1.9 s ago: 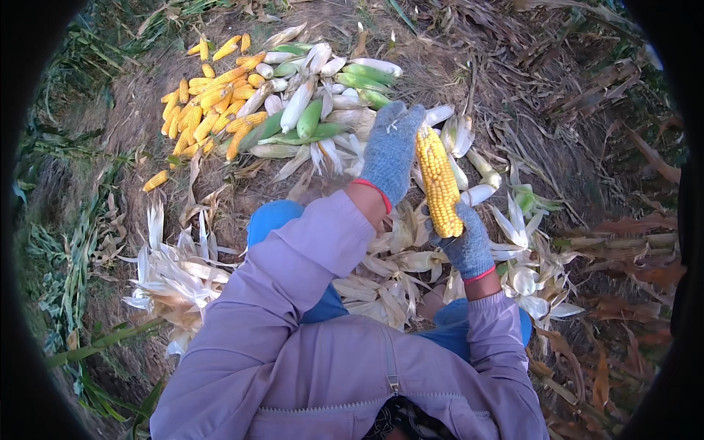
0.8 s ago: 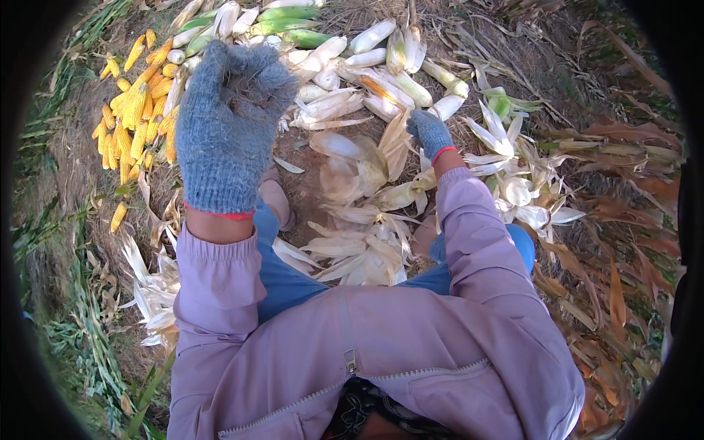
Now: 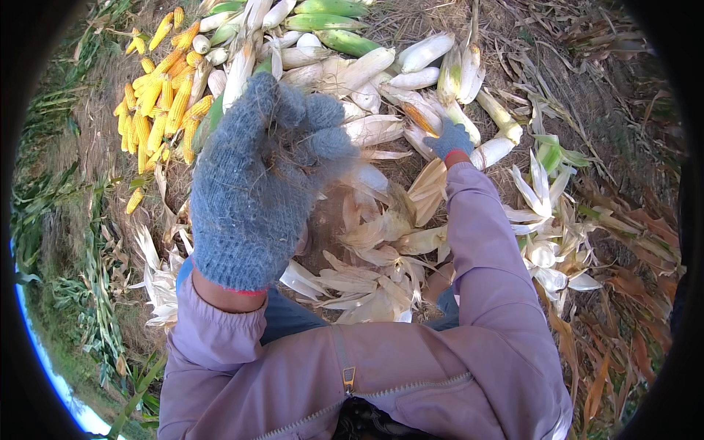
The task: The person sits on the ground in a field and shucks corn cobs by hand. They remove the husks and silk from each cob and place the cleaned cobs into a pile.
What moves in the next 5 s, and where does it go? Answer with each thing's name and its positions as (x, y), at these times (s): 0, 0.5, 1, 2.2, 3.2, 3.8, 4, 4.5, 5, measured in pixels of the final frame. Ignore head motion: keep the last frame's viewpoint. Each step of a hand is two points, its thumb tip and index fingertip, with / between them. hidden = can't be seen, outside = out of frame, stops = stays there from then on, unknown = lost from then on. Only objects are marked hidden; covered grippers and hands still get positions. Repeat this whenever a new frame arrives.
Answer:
corn cob with pale husk: (420, 117) (426, 138) (448, 147) (424, 311) (445, 317) (441, 285) (466, 293) (549, 305) (551, 289)
left hand: (243, 98)/(285, 100) (270, 113)/(316, 116) (242, 153)/(279, 103) (371, 164)/(405, 153) (431, 239)/(437, 175) (387, 174)/(409, 148) (403, 178)/(416, 143) (447, 279)/(463, 226) (321, 184)/(312, 136)
right hand: (429, 139)/(449, 122) (419, 160)/(434, 152) (448, 172)/(438, 146) (406, 308)/(456, 246) (419, 300)/(475, 227) (437, 273)/(488, 232) (440, 293)/(492, 237) (569, 234)/(542, 185) (554, 241)/(549, 204)

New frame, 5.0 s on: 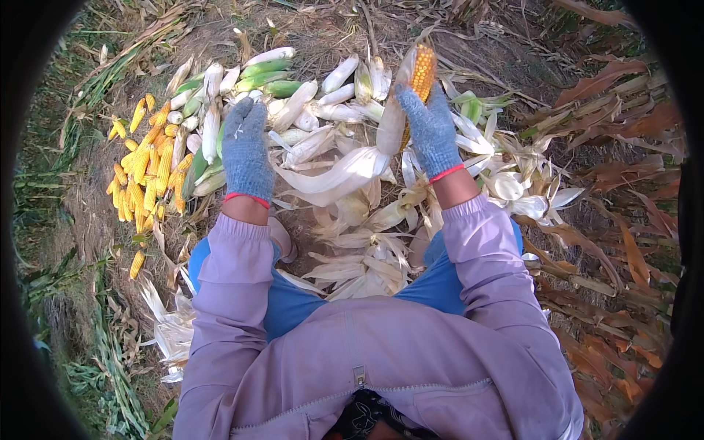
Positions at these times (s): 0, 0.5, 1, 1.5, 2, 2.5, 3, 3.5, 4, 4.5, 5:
corn cob with pale husk: (409, 97) (341, 127) (364, 121) (421, 102) (396, 114) (328, 107) (337, 109) (329, 112) (326, 122) (334, 112) (345, 99)
left hand: (262, 109)/(256, 98) (329, 115)/(332, 102) (333, 113)/(318, 94) (240, 95)/(249, 84) (349, 130)/(335, 95) (324, 105)/(321, 96) (290, 82)/(315, 71) (284, 93)/(305, 78) (278, 93)/(296, 79) (311, 106)/(321, 99) (276, 93)/(308, 82)
right hand: (403, 84)/(405, 82) (339, 153)/(350, 113) (346, 137)/(361, 103) (456, 89)/(435, 82) (403, 95)/(414, 84) (365, 131)/(371, 93) (347, 166)/(365, 120) (335, 171)/(359, 126) (333, 175)/(356, 128) (336, 179)/(347, 129) (346, 161)/(356, 116)

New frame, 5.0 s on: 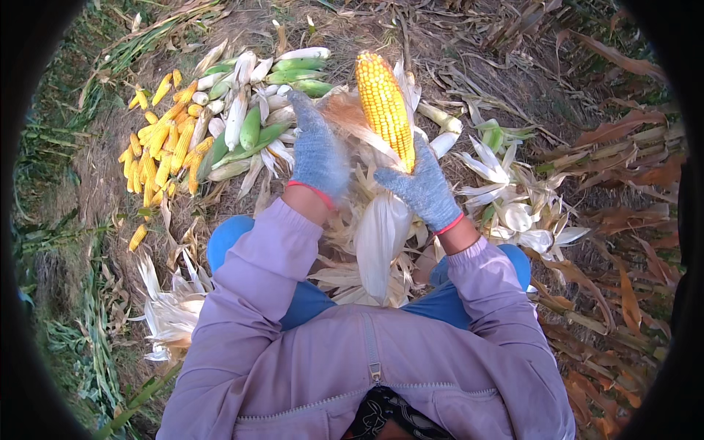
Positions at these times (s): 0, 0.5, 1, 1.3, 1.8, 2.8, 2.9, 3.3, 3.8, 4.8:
corn cob with pale husk: (385, 111) (360, 115) (427, 130) (468, 121) (398, 115) (384, 150) (383, 147) (377, 131) (382, 135) (386, 137)
left hand: (319, 93)/(350, 88) (336, 111)/(348, 104) (353, 105)/(375, 97) (316, 104)/(340, 101) (371, 113)/(342, 79) (343, 81)/(389, 81) (333, 77)/(384, 79) (352, 90)/(363, 82) (362, 88)/(371, 81) (364, 116)/(356, 102)
right hand: (377, 172)/(391, 130) (369, 169)/(395, 118) (431, 125)/(404, 117) (467, 113)/(449, 106) (390, 151)/(419, 113) (391, 203)/(370, 167) (389, 197)/(373, 162) (367, 190)/(372, 144) (369, 189)/(371, 145) (391, 182)/(402, 135)

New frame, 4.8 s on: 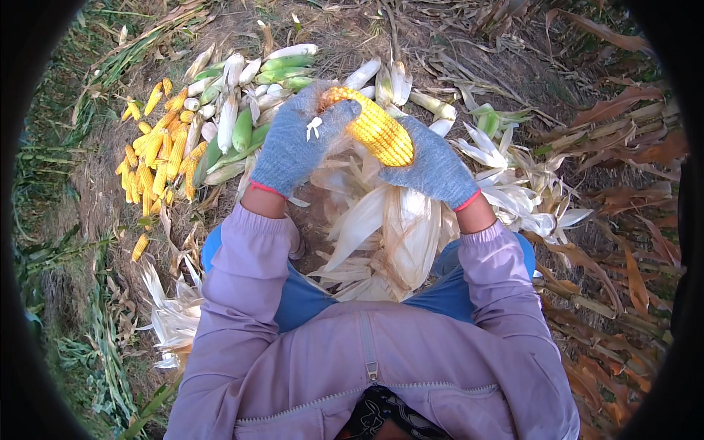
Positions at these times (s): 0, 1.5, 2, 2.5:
corn cob with pale husk: (374, 128) (382, 149) (382, 157) (378, 170)
left hand: (349, 108)/(341, 94) (300, 100)/(299, 88) (334, 114)/(325, 94) (332, 116)/(326, 90)
right hand: (383, 173)/(392, 124) (417, 143)/(408, 122) (416, 148)/(403, 127) (413, 154)/(397, 140)

